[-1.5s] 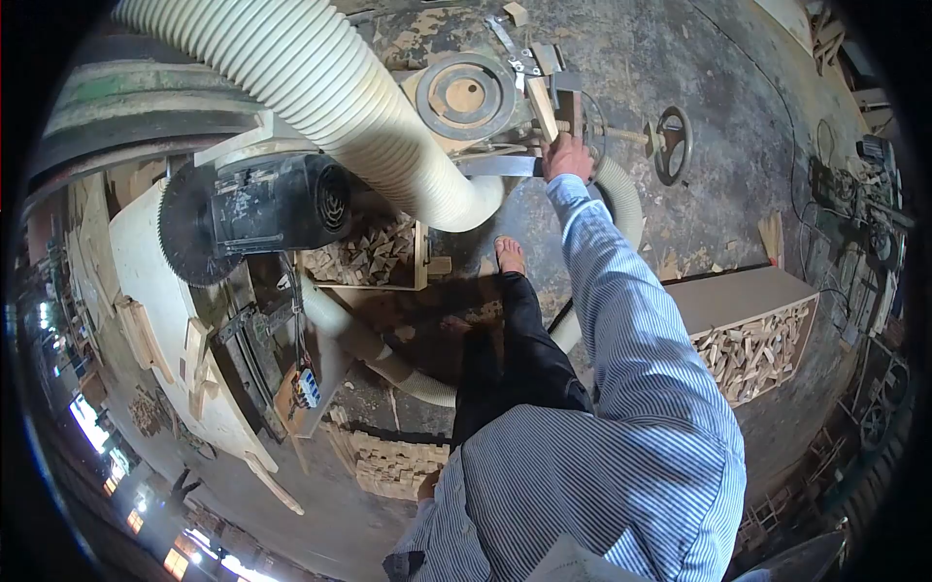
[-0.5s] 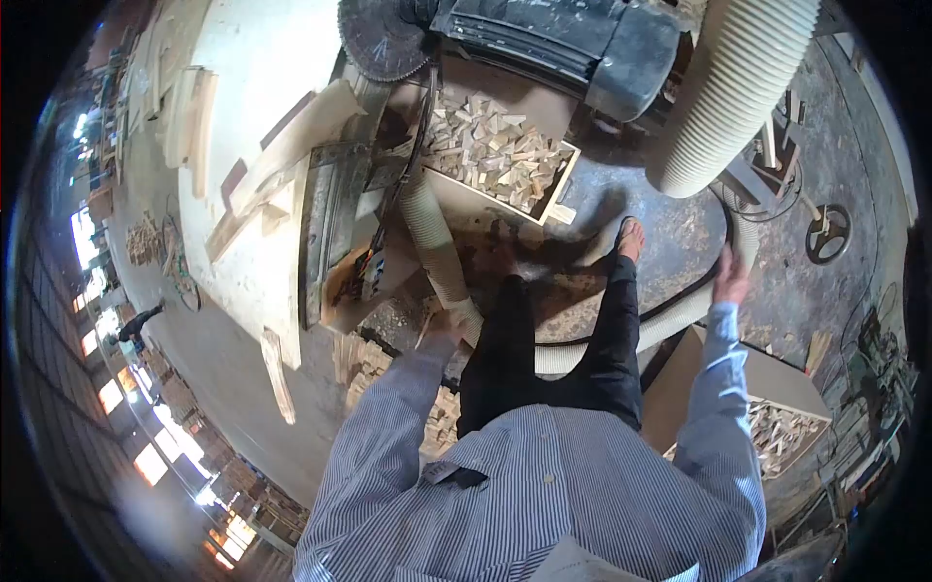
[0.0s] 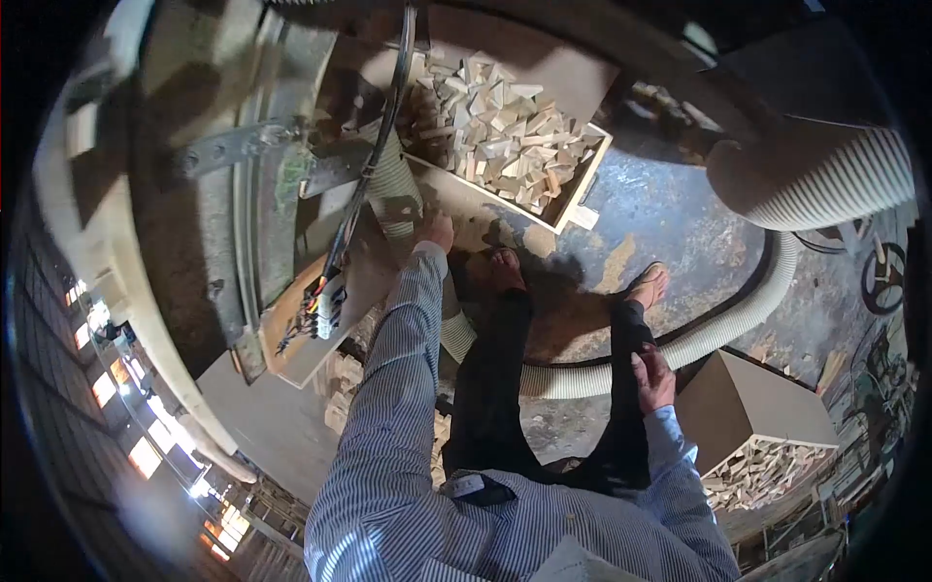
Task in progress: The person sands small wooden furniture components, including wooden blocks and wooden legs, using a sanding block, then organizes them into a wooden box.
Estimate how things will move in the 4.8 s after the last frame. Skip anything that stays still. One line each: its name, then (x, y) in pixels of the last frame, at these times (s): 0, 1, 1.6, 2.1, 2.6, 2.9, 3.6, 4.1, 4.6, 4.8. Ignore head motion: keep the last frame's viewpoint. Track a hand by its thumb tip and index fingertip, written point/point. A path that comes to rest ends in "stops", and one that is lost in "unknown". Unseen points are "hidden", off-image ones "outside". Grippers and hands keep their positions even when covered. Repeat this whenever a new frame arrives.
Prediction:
flat brown board: (532, 58) (532, 58) (532, 58) (532, 58) (511, 67) (509, 93) (543, 152) (671, 244) (645, 253) (672, 250)
left hand: (449, 227)/(445, 214) (424, 256)/(387, 253) (449, 272)/(414, 276) (498, 200)/(467, 196) (505, 187)/(477, 189) (503, 193)/(485, 188) (506, 189)/(479, 176) (506, 200)/(499, 198) (507, 196)/(502, 195) (511, 211)/(504, 192)
right hand: (636, 358)/(647, 345) (626, 337)/(630, 336) (628, 314)/(634, 307) (585, 87)/(614, 82) (574, 100)/(572, 93) (586, 152)/(579, 133) (607, 223)/(606, 199) (717, 327)/(718, 318) (696, 332)/(695, 325) (698, 314)/(697, 304)

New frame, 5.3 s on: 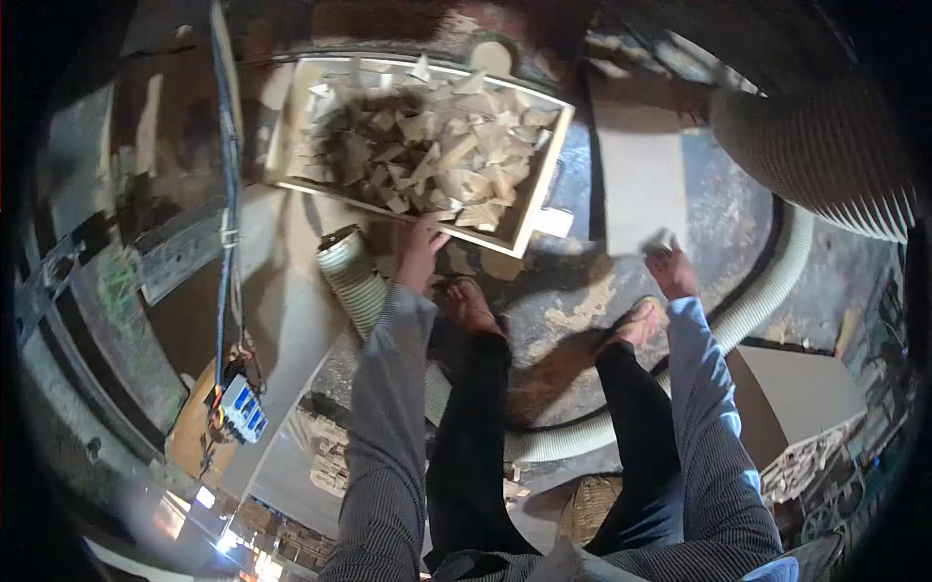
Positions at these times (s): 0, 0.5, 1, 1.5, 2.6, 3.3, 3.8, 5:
wooden drawer box: (419, 148) (415, 150) (419, 151) (467, 216) (621, 435) (633, 491) (594, 559) (727, 526)
pile of small wood offcuts: (430, 148) (415, 146) (423, 147) (465, 222) outside outside outside outside
left hand: (435, 223)/(438, 213) (325, 187)/(334, 185) (333, 191)/(336, 193) (367, 271)/(375, 269) (404, 502)/(411, 480) (723, 535)/(734, 523) (675, 579)/(675, 577) (745, 550)/(751, 547)
right hand: (658, 245)/(663, 242) (539, 168)/(550, 156) (539, 177)/(538, 159) (618, 277)/(617, 245) outside/(649, 556) (477, 570)/(497, 555) outside/(470, 579) (666, 566)/(668, 556)

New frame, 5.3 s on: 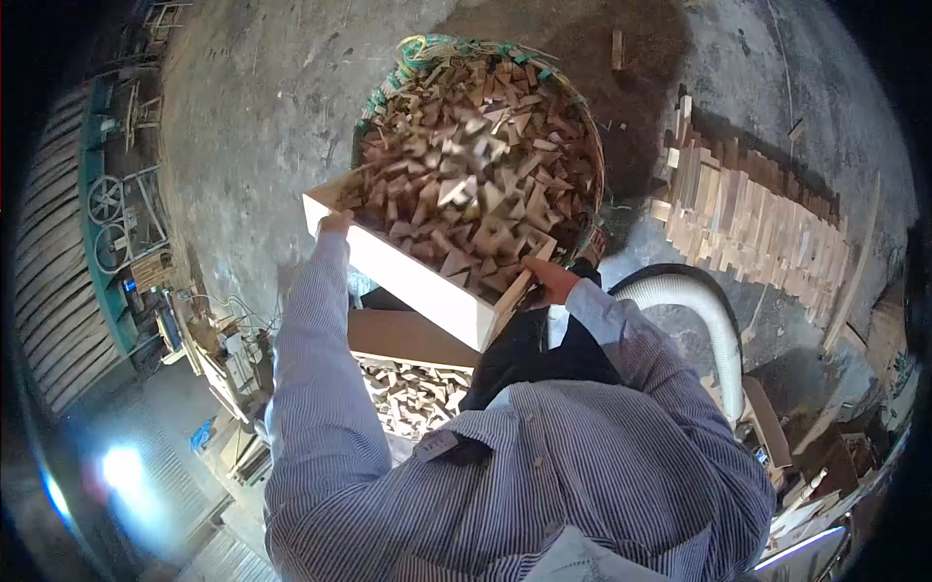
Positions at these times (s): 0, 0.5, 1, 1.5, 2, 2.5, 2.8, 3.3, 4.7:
wooden drawer box: (425, 265) (413, 267) (413, 257) (410, 222) (375, 232) (382, 193) (377, 199) (480, 228) (616, 462)
pile of small wood offcuts: (451, 218) (420, 219) (406, 198) (344, 282) stops
left hand: (333, 216)/(342, 221) (305, 250)/(332, 240) (303, 229)/(326, 213) (283, 198)/(305, 178) (238, 208)/(262, 190) (217, 138)/(252, 126) (181, 136)/(226, 121) (306, 106)/(319, 83) (400, 198)/(387, 193)
right hand: (518, 262)/(510, 271) (540, 264)/(529, 261) (562, 286)/(547, 282) (566, 254)/(541, 239) (497, 270)/(513, 256) (543, 246)/(547, 225) (613, 260)/(612, 235) (707, 412)/(723, 378) (633, 560)/(622, 550)

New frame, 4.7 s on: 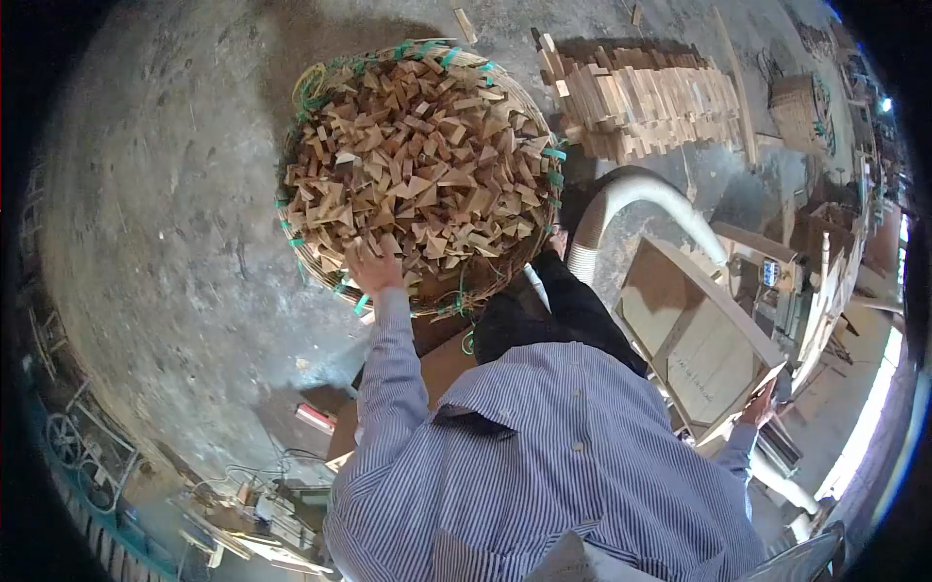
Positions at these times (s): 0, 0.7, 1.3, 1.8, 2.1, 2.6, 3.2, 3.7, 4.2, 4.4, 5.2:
wooden drawer box: (696, 338) (671, 339) (688, 360) (667, 404) (675, 403) (739, 385) (738, 348) (713, 296) (720, 283) (716, 277) (717, 276)
left hand: (386, 236)/(362, 245) (417, 212)/(395, 198) (573, 199)/(566, 175) (639, 142)/(638, 121) (697, 184)/(691, 169) (757, 337)/(733, 318) (739, 320)/(734, 317) (722, 286)/(720, 281) (722, 278)/(720, 274) (718, 271)/(716, 265) (720, 271)/(719, 262)
right hand: (771, 383)/(757, 387) (730, 373)/(718, 381) (721, 406)/(704, 410) (700, 444)/(685, 448) (703, 437)/(690, 442) (754, 395)/(749, 402) (759, 373)/(756, 380) (705, 344)/(699, 347) (689, 325)/(684, 325) (688, 320)/(684, 320) (682, 311)/(679, 312)

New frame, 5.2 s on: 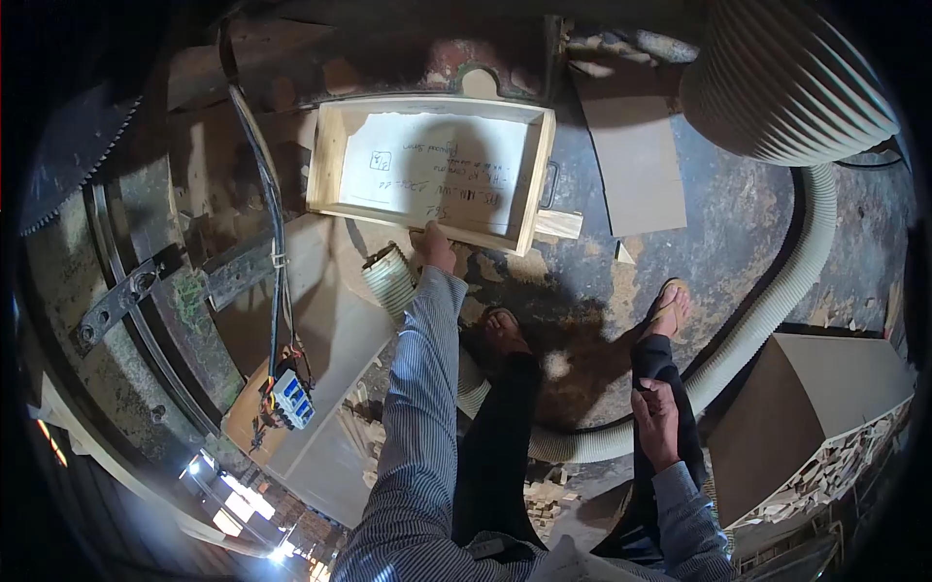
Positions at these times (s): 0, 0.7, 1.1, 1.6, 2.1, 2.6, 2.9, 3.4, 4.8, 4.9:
flat brown board: (633, 153) (628, 151) (626, 146) (642, 159) (637, 230) (400, 92) (378, 88) (387, 79) stops
left hand: (431, 220)/(424, 223) (581, 290)/(573, 275) (612, 227)/(591, 212) (637, 257)/(635, 239) (661, 303)/(640, 269) (545, 362)/(540, 345) (561, 362)/(549, 340) (553, 346)/(549, 329) (427, 224)/(419, 218) (426, 222)/(418, 217)
right hand: (636, 399)/(643, 388) (664, 205)/(677, 204) (657, 200)/(667, 206) (678, 206)/(678, 205) (709, 334)/(724, 330) (476, 103)/(502, 83) (422, 82)/(447, 57) (435, 53)/(446, 28) (434, 63)/(448, 47) (431, 61)/(444, 43)

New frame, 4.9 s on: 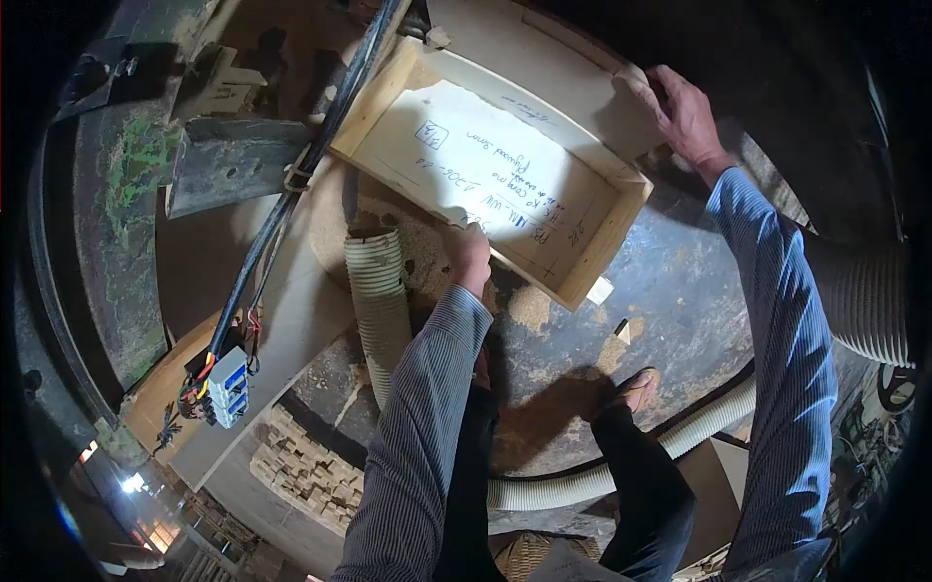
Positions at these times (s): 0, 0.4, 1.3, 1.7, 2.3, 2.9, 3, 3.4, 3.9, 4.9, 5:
wooden drawer box: (489, 172) (492, 167) (488, 165) (498, 164) (492, 229) stops
flat brown board: (553, 65) (553, 60) (577, 68) stops
turned wooden leg: hidden hidden hidden hidden (125, 544) (125, 544) (125, 544) (128, 544) (127, 514) (132, 535) (127, 535)
left hand: (471, 223)/(460, 212) (473, 219)/(453, 204) (479, 221)/(466, 212) (475, 217)/(468, 218) (413, 517)/(392, 492) outside outside outside outside (110, 480)/(106, 461) (110, 462)/(106, 444)
right hand: (639, 86)/(651, 79) (640, 75)/(647, 62) (626, 166)/(636, 124) (629, 317)/(657, 281) (651, 569)/(651, 558) unknown

